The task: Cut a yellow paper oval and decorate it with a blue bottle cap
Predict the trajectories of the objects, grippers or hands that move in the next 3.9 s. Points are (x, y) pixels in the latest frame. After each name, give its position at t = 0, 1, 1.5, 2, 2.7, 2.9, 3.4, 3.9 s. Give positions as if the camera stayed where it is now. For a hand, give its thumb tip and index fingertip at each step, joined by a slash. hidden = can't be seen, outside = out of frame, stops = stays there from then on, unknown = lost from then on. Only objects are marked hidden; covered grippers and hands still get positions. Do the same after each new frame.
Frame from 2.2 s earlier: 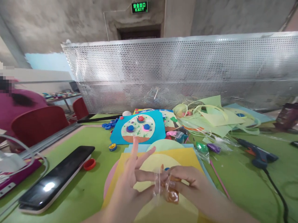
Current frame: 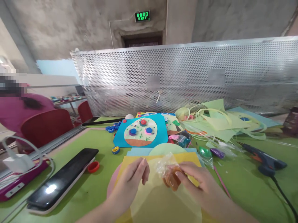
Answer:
clear plastic bag of brown clay: (170, 175) (171, 214) (187, 209) (189, 138) (198, 143) stops
left hand: (152, 160)/(153, 179) (176, 221)/outside (162, 174)/(160, 187) (162, 172)/(173, 170) (164, 176)/(168, 158) (159, 179)/(175, 170) (168, 182)/(169, 165) (168, 179)/(158, 154)
right hand: (182, 171)/(183, 187) (180, 193)/(192, 210) (190, 180)/(203, 200) (207, 130)/(210, 136) (171, 184)/(170, 181) (172, 184)/(170, 183) (170, 186)/(171, 194) (175, 179)/(176, 187)

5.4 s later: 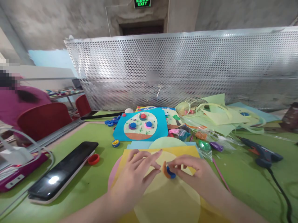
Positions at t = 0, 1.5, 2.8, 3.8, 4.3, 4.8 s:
blue bottle cap with orange-brown clay strip: (170, 172) (170, 172) (170, 171) (169, 165) (185, 164) (183, 173)
left hand: (164, 166)/(170, 153) (161, 167)/(170, 154) (165, 173)/(166, 153) (162, 163)/(161, 148) (164, 164)/(164, 152) (172, 178)/(173, 158)
right hand: (180, 167)/(175, 175) (190, 164)/(180, 159) (178, 185)/(174, 165) (180, 169)/(181, 172) (193, 149)/(193, 165) (191, 155)/(194, 172)

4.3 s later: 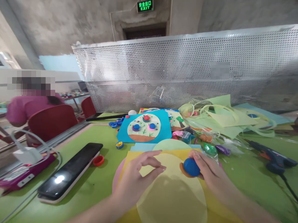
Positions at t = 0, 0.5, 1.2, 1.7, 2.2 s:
blue bottle cap with orange-brown clay strip: (190, 167) (190, 177) (180, 170) (177, 178) (172, 184)
left hand: (169, 166)/(168, 154) (177, 181)/(178, 161) (166, 164)/(167, 153) (164, 160)/(164, 150) (166, 155)/(167, 151)
right hand: (198, 152)/(199, 168) (197, 158)/(200, 176) (192, 164)/(182, 167) (185, 173)/(176, 170) (184, 189)/(171, 175)

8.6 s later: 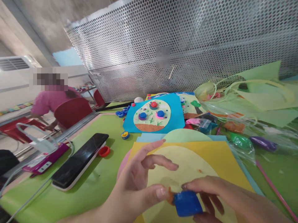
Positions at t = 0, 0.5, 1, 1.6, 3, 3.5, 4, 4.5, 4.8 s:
blue bottle cap with orange-brown clay strip: hidden (209, 145) (207, 132) (205, 137) (195, 165) (195, 165) (193, 168) (192, 170) (191, 172)
left hand: (176, 190)/(170, 143) (181, 176)/(181, 143) unknown

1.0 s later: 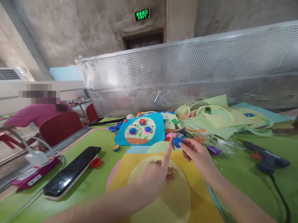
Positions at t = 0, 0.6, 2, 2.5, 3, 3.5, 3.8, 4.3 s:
blue bottle cap with orange-brown clay strip: (176, 142) (173, 145) (165, 164) (165, 164) (165, 166) (164, 168) (163, 169) (163, 170)
right hand: (186, 141)/(186, 143) (183, 144)/(182, 145) (172, 163)/(172, 159) (171, 164)/(172, 161) (171, 167)/(172, 162) (170, 168)/(171, 164) (170, 169)/(170, 165) (170, 171)/(170, 166)

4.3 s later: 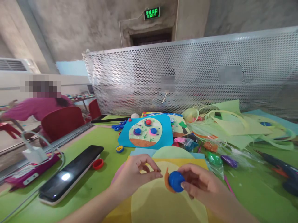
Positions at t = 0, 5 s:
blue bottle cap with orange-brown clay strip: (176, 181) (178, 197)
left hand: (168, 174)/(163, 173) (169, 183)/(173, 180)
right hand: (185, 183)/(184, 177) (188, 200)/(187, 188)

